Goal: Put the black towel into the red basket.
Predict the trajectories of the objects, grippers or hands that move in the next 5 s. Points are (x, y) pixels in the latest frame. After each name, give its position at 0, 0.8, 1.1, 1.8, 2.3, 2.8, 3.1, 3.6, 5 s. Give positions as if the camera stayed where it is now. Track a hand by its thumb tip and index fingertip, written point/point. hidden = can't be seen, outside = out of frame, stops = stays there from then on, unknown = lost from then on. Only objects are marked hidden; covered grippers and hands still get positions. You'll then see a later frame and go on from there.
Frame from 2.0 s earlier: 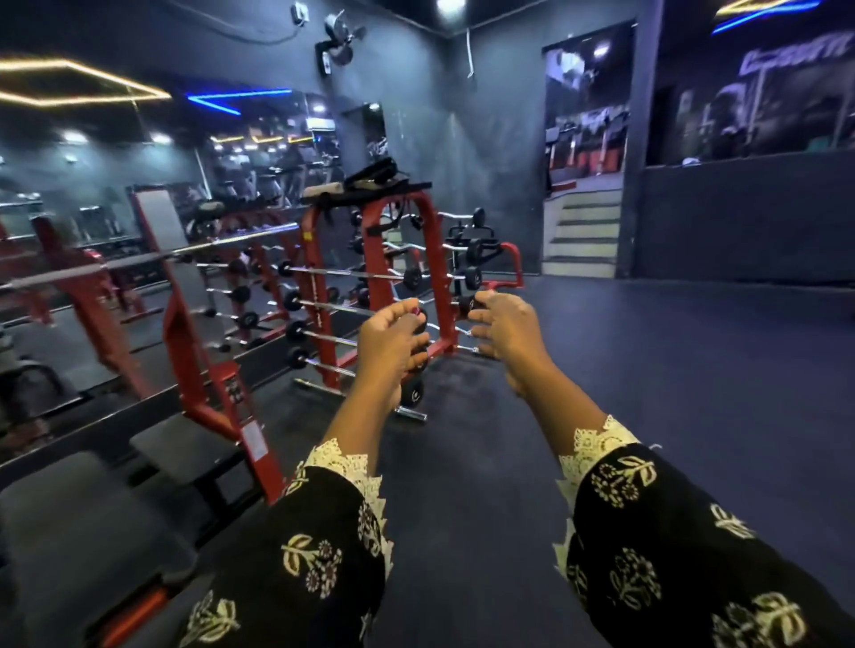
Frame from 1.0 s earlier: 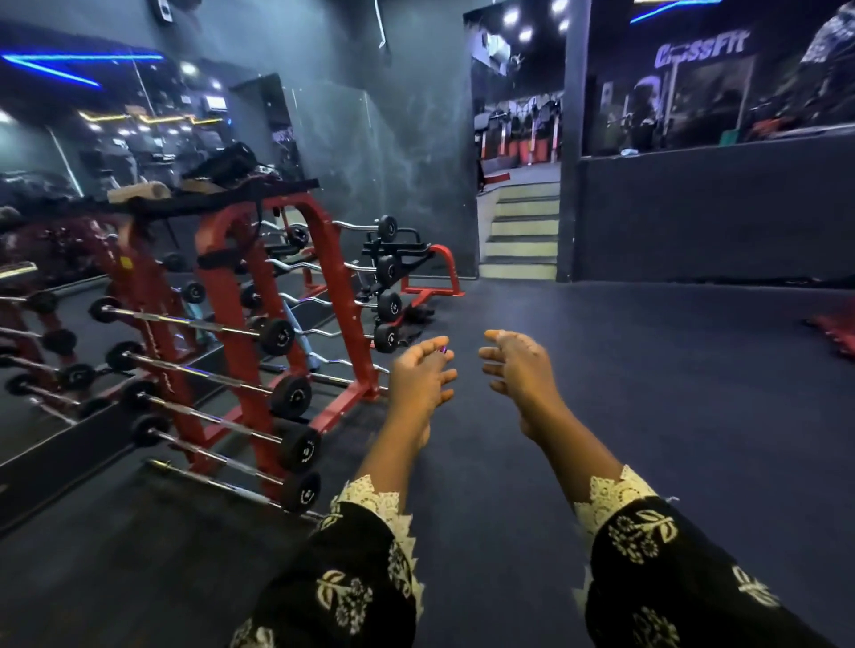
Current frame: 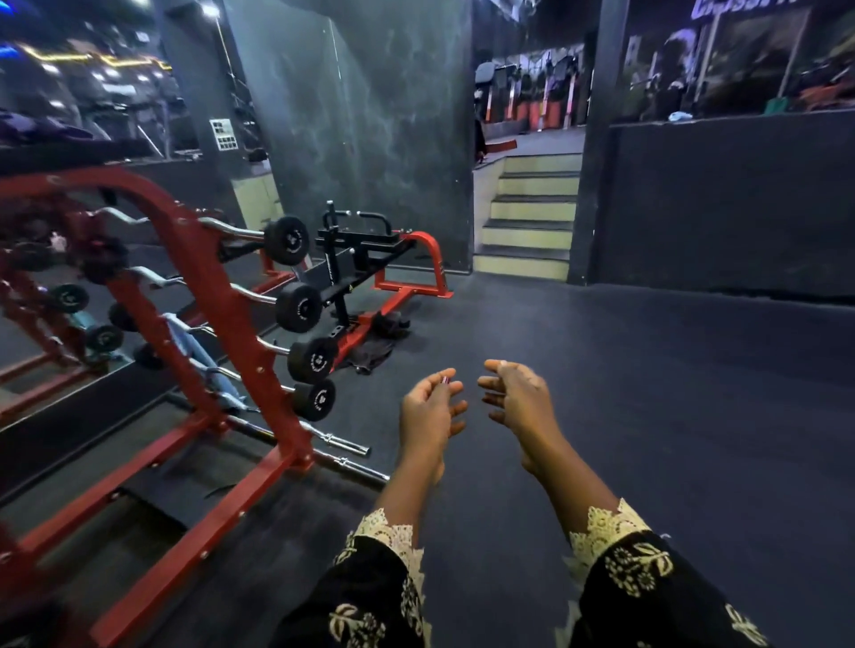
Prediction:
black towel: (379, 341) (379, 341) (379, 341) (379, 341) (379, 341) (379, 341) (378, 342) (379, 343) (362, 256)
left hand: (449, 375)/(459, 366) (433, 255)/(434, 253) (418, 241)/(419, 239) (385, 247)/(385, 246) (365, 271)/(364, 272) (363, 324)/(363, 326) (372, 350)/(366, 351) (377, 353)/(375, 356) (368, 237)/(362, 238)
right hand: (500, 360)/(485, 359) (457, 249)/(451, 249) (443, 236)/(438, 237) (403, 244)/(399, 246) (380, 263)/(377, 264) (371, 314)/(370, 318) (375, 344)/(372, 345) (381, 349)/(374, 351) (372, 241)/(361, 238)

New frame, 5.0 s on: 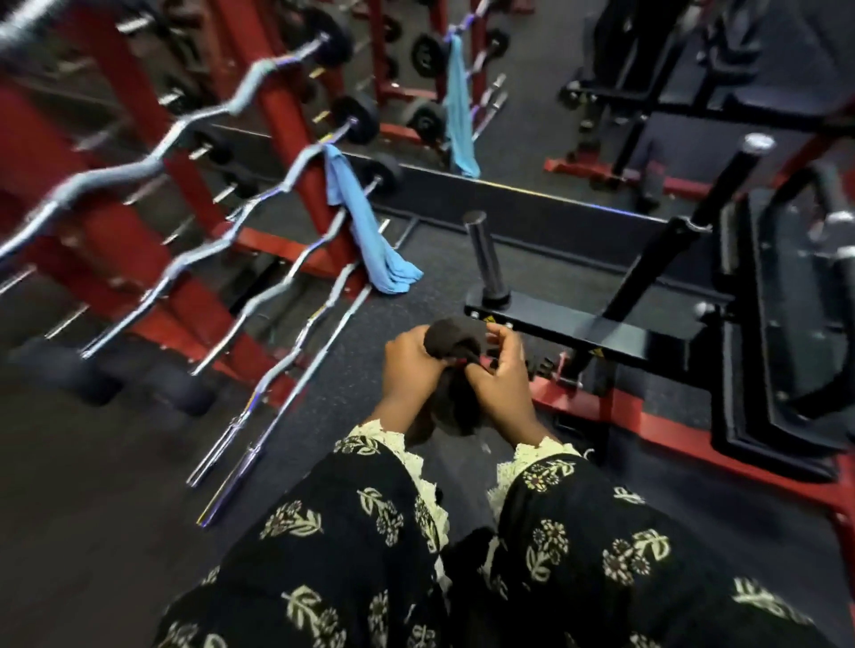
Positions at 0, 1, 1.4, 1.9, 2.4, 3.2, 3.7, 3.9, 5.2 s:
black towel: (456, 363) outside hidden hidden hidden hidden outside outside outside
left hand: (453, 360)/(443, 340) outside unknown
right hand: (461, 378)/(481, 336) outside outside unknown

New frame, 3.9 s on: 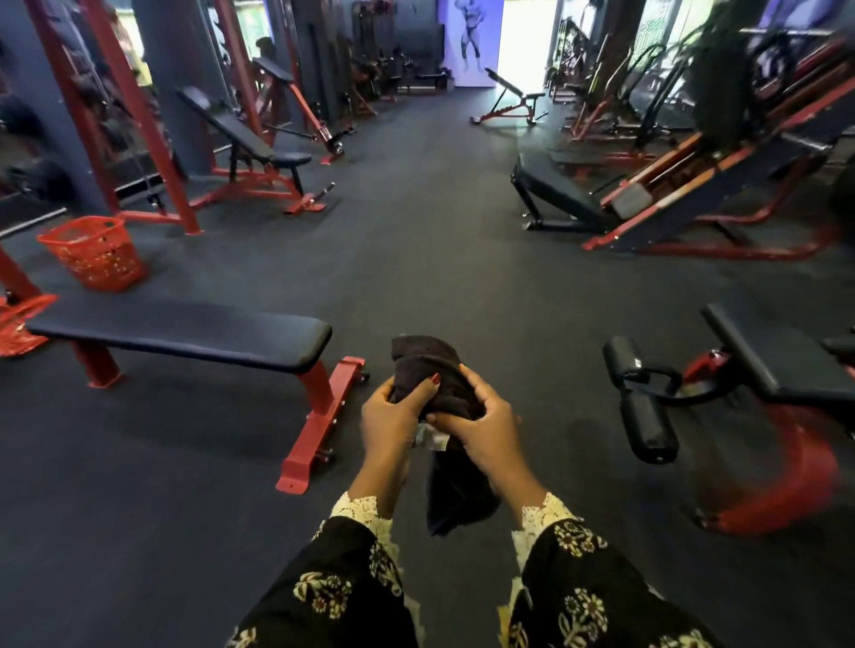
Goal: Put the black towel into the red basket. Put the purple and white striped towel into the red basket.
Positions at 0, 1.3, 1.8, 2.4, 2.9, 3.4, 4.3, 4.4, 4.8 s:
black towel: (442, 398) (372, 164) (324, 136) (251, 125) (176, 121) (116, 118) (59, 159) stops
left hand: (436, 383)/(425, 376) (368, 156)/(362, 160) (322, 136)/(317, 138) (248, 126)/(243, 130) (173, 122)/(169, 124) (114, 122)/(111, 122) (54, 162)/(50, 159) (51, 163)/(47, 160) (31, 158)/(29, 162)
right hand: (424, 416)/(458, 365) (366, 167)/(374, 160) (322, 143)/(326, 137) (252, 133)/(248, 129) (179, 130)/(174, 126) (120, 126)/(114, 125) (66, 163)/(61, 163) (63, 164)/(60, 165) (39, 162)/(33, 162)

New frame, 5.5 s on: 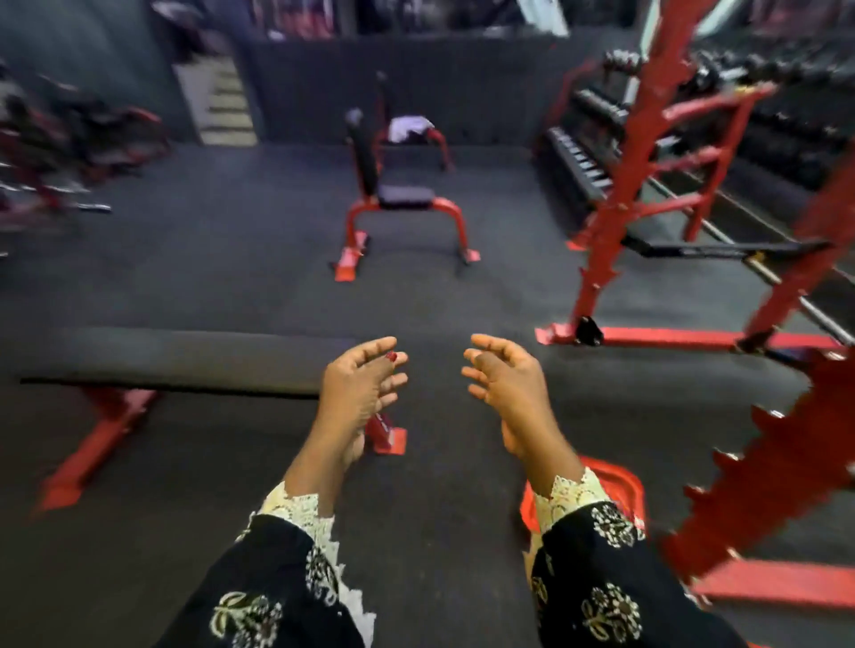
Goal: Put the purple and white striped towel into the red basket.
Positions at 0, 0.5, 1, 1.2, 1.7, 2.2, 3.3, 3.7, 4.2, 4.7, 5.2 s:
left hand: (385, 351)/(386, 337) (23, 167)/(33, 154) (208, 160)/(213, 150) (297, 136)/(303, 128) (424, 109)/(430, 103) (463, 119)/(467, 116) (494, 101)/(496, 99) (491, 81)/(492, 79) (484, 77)/(485, 76) (460, 74)/(460, 73) (438, 73)/(438, 73)
right hand: (467, 350)/(464, 336) (177, 193)/(168, 184) (299, 183)/(292, 176) (369, 159)/(364, 153) (472, 122)/(469, 116) (494, 129)/(492, 126) (516, 102)/(514, 100) (506, 82)/(504, 81) (497, 76)/(495, 75) (472, 73)/(470, 72) (449, 71)/(447, 71)

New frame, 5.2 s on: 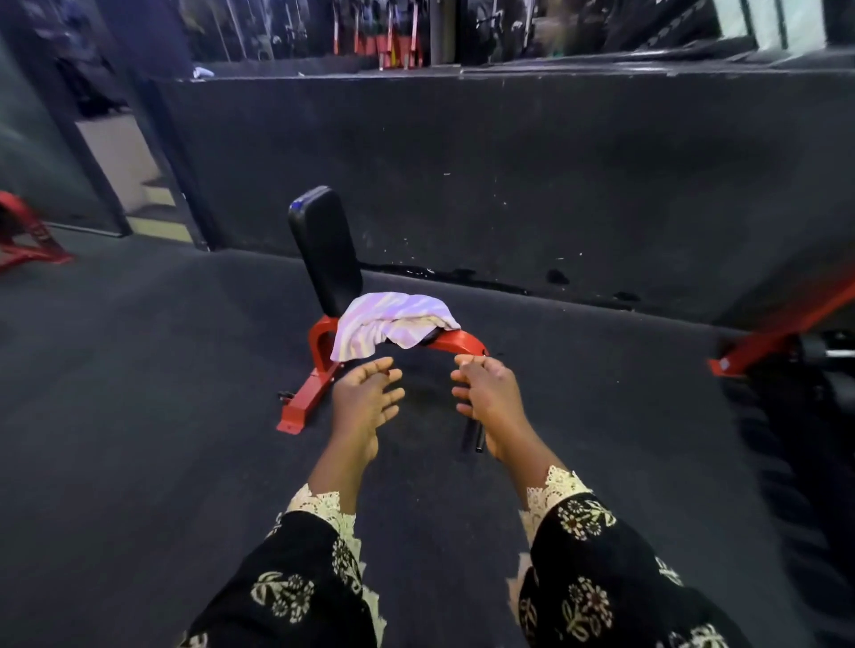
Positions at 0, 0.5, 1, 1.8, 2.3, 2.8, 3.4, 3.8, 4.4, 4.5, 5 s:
purple and white striped towel: (391, 321) (391, 321) (391, 321) (394, 322) (384, 289) (263, 264) (140, 568) outside hidden hidden hidden
left hand: (386, 368)/(392, 357) (384, 267)/(388, 263) (377, 272)/(380, 274) (393, 327)/(379, 307) (370, 271)/(365, 277) (279, 243)/(254, 249) (86, 543)/(92, 580) outside unknown
right hand: (462, 359)/(452, 356) (425, 262)/(421, 262) (405, 266)/(406, 267) (409, 312)/(402, 302) (376, 266)/(373, 264) (267, 249)/(260, 242) (161, 532)/(105, 548) outside unknown

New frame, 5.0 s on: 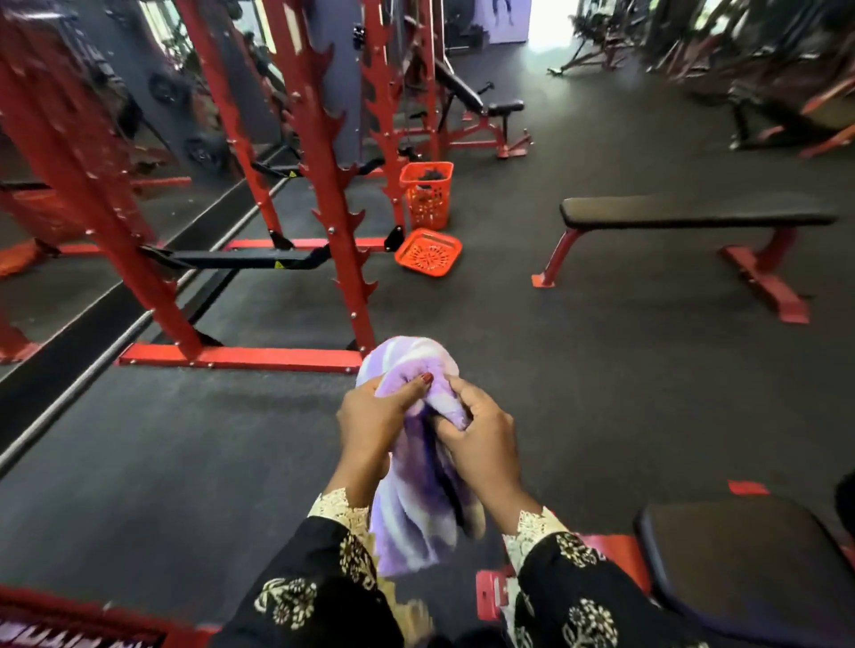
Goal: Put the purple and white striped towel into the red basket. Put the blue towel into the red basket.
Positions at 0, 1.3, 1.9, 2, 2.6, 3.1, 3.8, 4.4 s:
purple and white striped towel: (417, 434) (466, 120) (474, 86) (472, 88) (452, 81) (430, 104) (433, 133) (459, 95)
left hand: (427, 366)/(416, 377) (471, 114)/(469, 118) (471, 89)/(470, 91) (468, 90)/(466, 93) (448, 81)/(447, 83) (431, 102)/(430, 100) (429, 131)/(425, 134) (467, 68)/(467, 69)
right hand: (436, 402)/(435, 368) (474, 124)/(477, 115) (476, 92)/(476, 86) (472, 94)/(471, 86) (450, 94)/(450, 86) (435, 115)/(431, 112) (437, 132)/(435, 134) (476, 66)/(476, 67)

